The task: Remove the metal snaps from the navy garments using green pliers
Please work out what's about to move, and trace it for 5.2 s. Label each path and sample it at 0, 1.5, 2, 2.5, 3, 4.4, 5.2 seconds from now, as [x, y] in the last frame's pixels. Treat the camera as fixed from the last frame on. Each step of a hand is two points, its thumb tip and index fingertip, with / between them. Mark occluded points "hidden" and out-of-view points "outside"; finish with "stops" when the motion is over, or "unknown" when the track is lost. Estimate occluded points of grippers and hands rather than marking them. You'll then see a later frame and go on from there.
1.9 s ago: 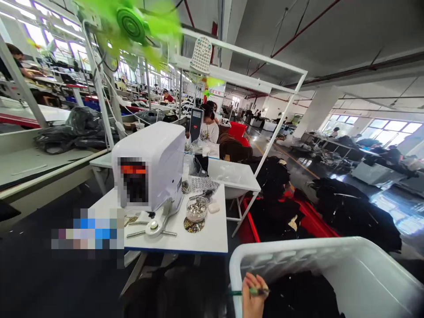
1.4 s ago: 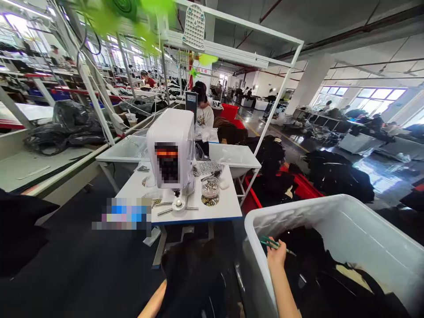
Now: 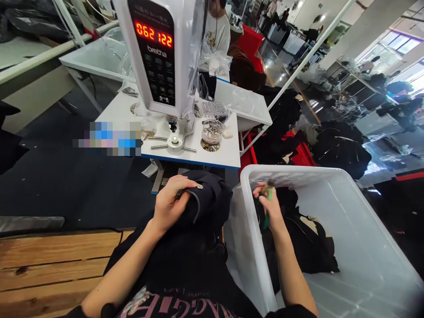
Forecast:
green-handled pliers: [267, 198] [228, 215] [227, 219] [224, 222] [223, 218] hidden hidden
navy garment with grey trim: [195, 208] [175, 210] [176, 211] [174, 212] [171, 215] [162, 215] [161, 217]
small metal snap: [199, 186] [216, 197] [215, 206] [212, 213] [211, 214] [217, 213] [218, 215]
left hand: [188, 189]/[195, 186] [205, 202]/[213, 200] [203, 210]/[209, 207] [202, 213]/[206, 211] stops
right hand: [262, 197]/[261, 185] [224, 224]/[229, 223] [224, 223]/[224, 214] [219, 223]/[220, 213] [217, 219]/[221, 214] [215, 219]/[220, 218] [215, 221]/[220, 221]

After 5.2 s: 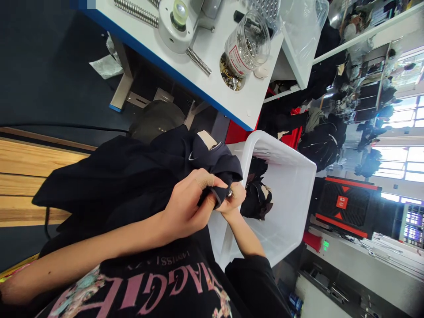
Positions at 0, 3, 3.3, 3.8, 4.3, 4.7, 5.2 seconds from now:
green-handled pliers: hidden [231, 192] [230, 192] [233, 193] [259, 202] [252, 205] [257, 207]
navy garment with grey trim: [142, 177] [176, 173] [223, 177] [202, 175] [194, 178] [188, 179] [192, 180]
small metal snap: [230, 193] hidden hidden hidden [252, 193] [250, 193] [249, 193]
left hand: [212, 190]/[223, 190] [216, 224]/[216, 222] [237, 197]/[234, 177] [237, 182]/[238, 177] [244, 198]/[245, 193] [243, 199]/[243, 194] [247, 192]/[237, 204]
right hand: [217, 192]/[224, 195] [222, 191]/[225, 200] [222, 193]/[228, 200] [225, 198]/[229, 192] [245, 196]/[251, 186] [241, 197]/[243, 188] [244, 194]/[247, 191]

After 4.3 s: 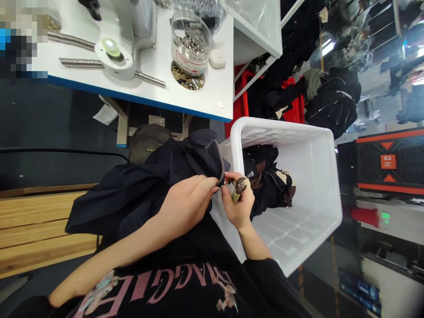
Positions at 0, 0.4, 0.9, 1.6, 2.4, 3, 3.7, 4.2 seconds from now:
green-handled pliers: [238, 188] [233, 193] [236, 194] [239, 187] [217, 179] [206, 182] [207, 178] [223, 166]
navy garment with grey trim: [152, 184] [148, 186] [151, 186] [149, 185] [166, 174] [171, 173] [152, 183] [169, 172]
small metal snap: [226, 182] [224, 182] [222, 182] [218, 180] [159, 158] [172, 170] [184, 175] hidden
left hand: [214, 188]/[217, 184] [213, 189]/[217, 185] [216, 182]/[210, 196] [208, 179]/[209, 188] [161, 150]/[174, 157] [166, 159]/[180, 157] [172, 167]/[178, 175] [170, 153]/[176, 158]
right hand: [223, 187]/[224, 175] [220, 188]/[219, 179] [221, 185]/[220, 181] [220, 185]/[221, 176] [229, 193]/[227, 166] [231, 191]/[217, 169] [229, 183]/[219, 167] [220, 179]/[221, 163]

